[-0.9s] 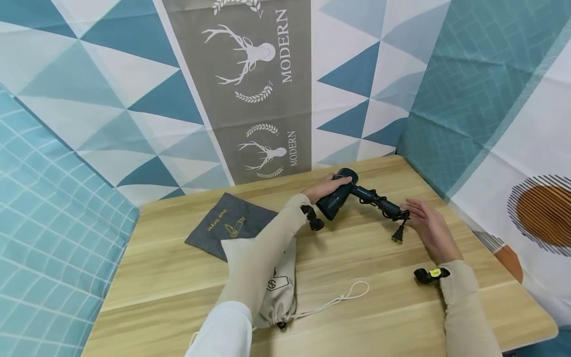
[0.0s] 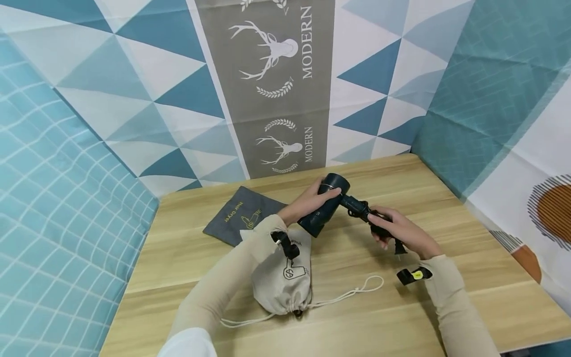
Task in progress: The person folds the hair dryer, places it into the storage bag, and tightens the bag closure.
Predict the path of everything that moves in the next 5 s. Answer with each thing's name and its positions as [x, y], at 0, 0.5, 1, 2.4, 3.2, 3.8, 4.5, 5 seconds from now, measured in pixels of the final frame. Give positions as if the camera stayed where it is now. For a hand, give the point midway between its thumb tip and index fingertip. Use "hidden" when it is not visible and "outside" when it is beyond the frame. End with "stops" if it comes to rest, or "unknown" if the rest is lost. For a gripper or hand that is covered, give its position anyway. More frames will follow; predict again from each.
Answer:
dark teal folding hair dryer: [334, 202] [319, 214] [297, 225] [278, 252] [273, 251] [272, 251] [272, 256] [272, 259]
left hand: [331, 183] [314, 189] [294, 202] [272, 224] [264, 224] [263, 223] [255, 229] [249, 232]
right hand: [364, 220] [347, 229] [324, 237] [304, 255] [301, 252] [302, 251] [296, 250] [296, 251]

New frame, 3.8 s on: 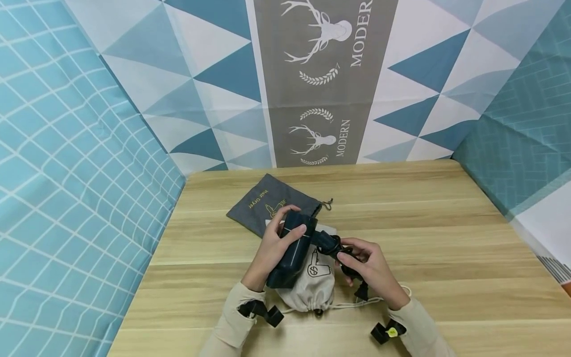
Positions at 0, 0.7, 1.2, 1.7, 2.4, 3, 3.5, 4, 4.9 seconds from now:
left hand: [297, 218] [287, 223] [281, 225] [283, 227] [287, 229] [285, 229] [280, 224] [282, 225] [261, 225]
right hand: [334, 251] [329, 249] [328, 250] [328, 252] [327, 254] [325, 256] [327, 246] [321, 245] [323, 239]

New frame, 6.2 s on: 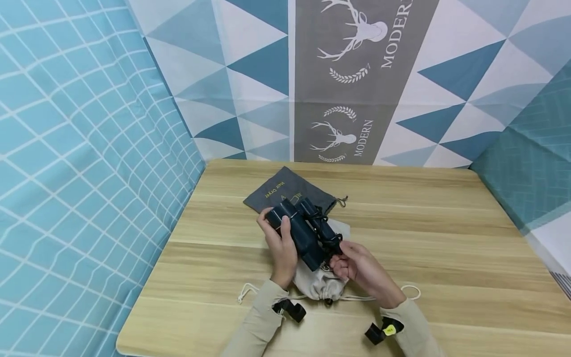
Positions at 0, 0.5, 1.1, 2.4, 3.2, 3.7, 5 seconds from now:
dark teal folding hair dryer: [306, 233] [312, 234] [328, 232] [335, 227] [329, 234] [329, 235] [327, 252]
dark gray drawstring bag: [288, 195] [288, 195] [288, 195] [271, 196] [256, 182] [273, 171] [324, 208]
left hand: [273, 212] [281, 209] [287, 201] [290, 205] [256, 172] [260, 148] [313, 191]
right hand: [332, 249] [332, 256] [340, 263] [344, 257] [337, 259] [340, 262] [338, 279]

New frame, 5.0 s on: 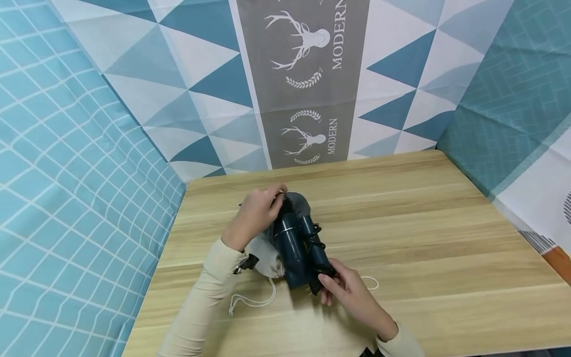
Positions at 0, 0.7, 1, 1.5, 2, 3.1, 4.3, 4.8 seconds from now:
dark teal folding hair dryer: [301, 250] [303, 256] [327, 245] [346, 257] [348, 246] [349, 243] [343, 242] [340, 246]
dark gray drawstring bag: [287, 208] [296, 212] [326, 197] [337, 213] [330, 210] [335, 214] [323, 216] [324, 216]
left hand: [280, 194] [295, 208] [317, 189] [338, 212] [334, 226] [335, 232] [339, 228] [336, 238]
right hand: [314, 273] [318, 276] [339, 268] [356, 276] [365, 262] [363, 249] [348, 246] [348, 245]

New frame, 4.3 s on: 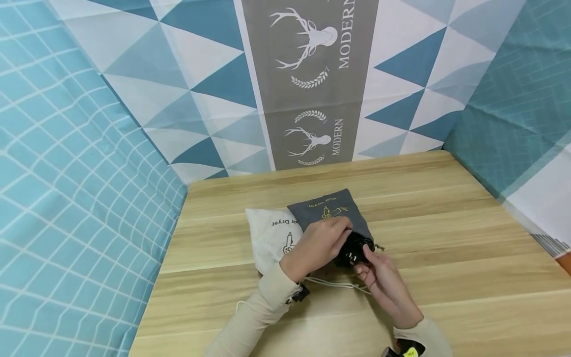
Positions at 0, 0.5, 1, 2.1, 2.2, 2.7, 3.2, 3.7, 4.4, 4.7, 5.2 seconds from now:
dark gray drawstring bag: [332, 220] [332, 220] [335, 223] [342, 225] [343, 226] [349, 232] [350, 236] [352, 232] [351, 230] stops
left hand: [349, 233] [346, 242] [354, 233] [349, 244] [351, 249] [349, 263] [324, 285] [326, 271] [298, 263] [287, 261] [272, 260]
right hand: [357, 250] [357, 249] [352, 244] [344, 254] [346, 256] [382, 269] [379, 270] [387, 277] [407, 261] [412, 257] [426, 251]

